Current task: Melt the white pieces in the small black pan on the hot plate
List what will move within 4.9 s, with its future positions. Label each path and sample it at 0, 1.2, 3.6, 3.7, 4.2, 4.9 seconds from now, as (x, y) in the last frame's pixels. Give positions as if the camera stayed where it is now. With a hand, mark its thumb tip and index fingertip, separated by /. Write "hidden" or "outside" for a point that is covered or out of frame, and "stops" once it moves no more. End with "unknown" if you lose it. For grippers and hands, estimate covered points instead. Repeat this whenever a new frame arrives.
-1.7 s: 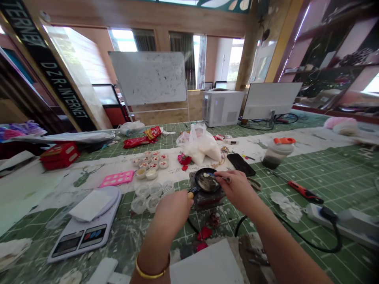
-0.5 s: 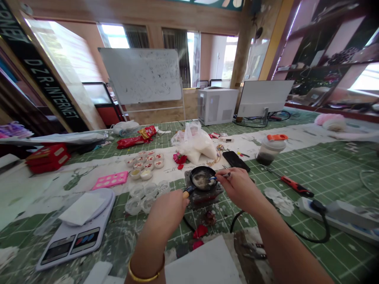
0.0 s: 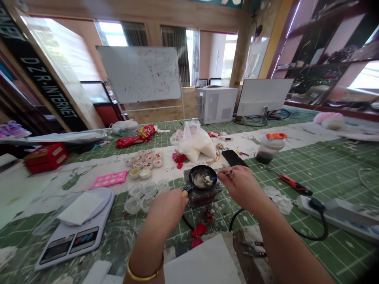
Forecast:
thin blue stirring tool: (219, 176) (216, 177) hidden hidden (249, 171) (215, 168)
right hand: (222, 174)/(220, 178) (216, 176)/(213, 179) (307, 189)/(305, 193) (308, 197)/(306, 197) (250, 163)/(247, 163) (219, 160)/(218, 164)

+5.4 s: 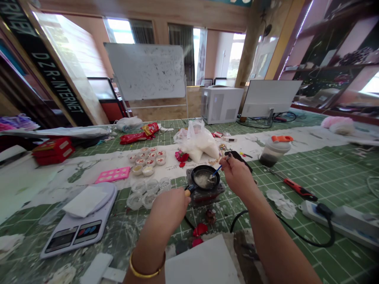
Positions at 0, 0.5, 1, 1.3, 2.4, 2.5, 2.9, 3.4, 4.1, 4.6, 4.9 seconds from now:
thin blue stirring tool: (219, 169) (219, 168) (219, 169) (213, 169) (220, 168) (217, 175) (213, 174) (220, 170) (223, 172) (219, 177) (215, 179)
right hand: (222, 161)/(221, 165) (221, 162)/(221, 167) (222, 163)/(222, 169) (215, 167)/(213, 171) (218, 169)/(216, 171) (216, 171)/(213, 174) (216, 172)/(212, 174) (223, 169)/(221, 172) (226, 168)/(224, 171) (222, 173)/(221, 178) (218, 176)/(216, 180)

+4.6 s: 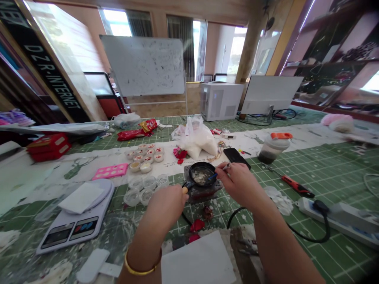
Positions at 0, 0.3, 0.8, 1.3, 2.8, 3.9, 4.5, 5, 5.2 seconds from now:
small black pan with wooden handle: (202, 174) (202, 175) (203, 175) (203, 175) (206, 177) (207, 181) (191, 184) (110, 194) (95, 193)
thin blue stirring tool: (216, 174) (212, 176) (218, 170) (215, 167) (215, 172) (237, 161) (234, 175) (229, 210) (224, 220)
left hand: (187, 195)/(180, 200) (187, 195)/(180, 200) (187, 195)/(180, 200) (188, 196)/(181, 200) (193, 190)/(182, 202) (191, 192)/(192, 204) (178, 200)/(176, 217) (94, 217)/(92, 234) (84, 215)/(83, 230)
right hand: (219, 170)/(218, 175) (216, 172)/(213, 177) (219, 168)/(217, 171) (221, 166)/(217, 167) (220, 169)/(215, 174) (241, 156)/(237, 160) (240, 175)/(236, 173) (234, 215)/(228, 207) (230, 229)/(224, 220)

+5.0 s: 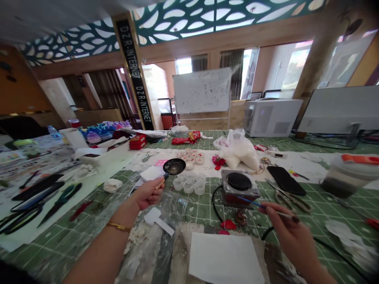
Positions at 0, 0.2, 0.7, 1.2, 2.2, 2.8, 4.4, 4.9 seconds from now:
small black pan with wooden handle: (174, 167) (166, 165) (171, 169) (173, 169) (179, 161) (184, 167) stops
thin blue stirring tool: (264, 207) (256, 213) (251, 215) (252, 216) (256, 220) (260, 223) (336, 275) (336, 275)
crumpled white tissue: (352, 246) (352, 246) (352, 246) (352, 246) (352, 246) (352, 246) (349, 243) (350, 237)
left hand: (165, 177)/(163, 187) (160, 175)/(158, 184) (167, 179)/(165, 187) (169, 178)/(167, 186) (172, 174)/(167, 179) (175, 183)/(168, 184) (172, 186)/(164, 186) (172, 186)/(164, 186)
right hand: (268, 212)/(263, 206) (262, 222)/(256, 213) (258, 224)/(252, 215) (257, 225)/(251, 217) (259, 227)/(252, 218) (260, 228)/(253, 219) (361, 242)/(335, 224) (354, 242)/(335, 234)

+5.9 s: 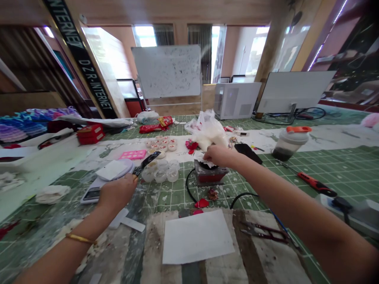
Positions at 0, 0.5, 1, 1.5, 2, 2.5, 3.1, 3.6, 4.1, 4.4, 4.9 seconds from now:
crumpled white tissue: (204, 159) (206, 158) (205, 159) (203, 160) (213, 161) (205, 159) (212, 165) (209, 157) (197, 162) (221, 150) (209, 161)
right hand: (212, 160)/(207, 163) (208, 161)/(204, 160) (210, 161)/(210, 164) (205, 158)/(204, 159) (220, 160)/(219, 162) (207, 159)/(204, 159) (209, 166)/(208, 163) (216, 160)/(216, 156) (208, 158)/(209, 155) (227, 140)/(231, 140) (213, 157)/(213, 157)

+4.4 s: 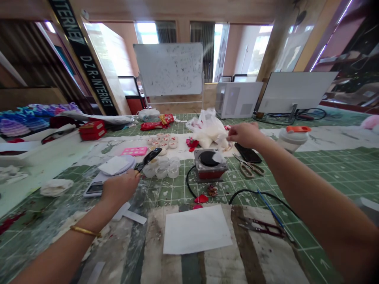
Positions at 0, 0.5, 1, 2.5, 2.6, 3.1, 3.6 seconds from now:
small black pan with wooden handle: (152, 155) (152, 155) (152, 155) (148, 149) (154, 153) (182, 180) (183, 183)
crumpled white tissue: (221, 148) (210, 158) (210, 168) hidden (211, 160) (181, 165) (183, 163)
left hand: (139, 175)/(130, 177) (141, 175)/(131, 178) (141, 175)/(132, 177) (151, 176)/(153, 181) (157, 183)/(156, 190) (183, 215)/(180, 233) (188, 224)/(178, 245)
right hand: (228, 138)/(231, 138) (214, 154)/(213, 154) (213, 159)/(209, 161) unknown

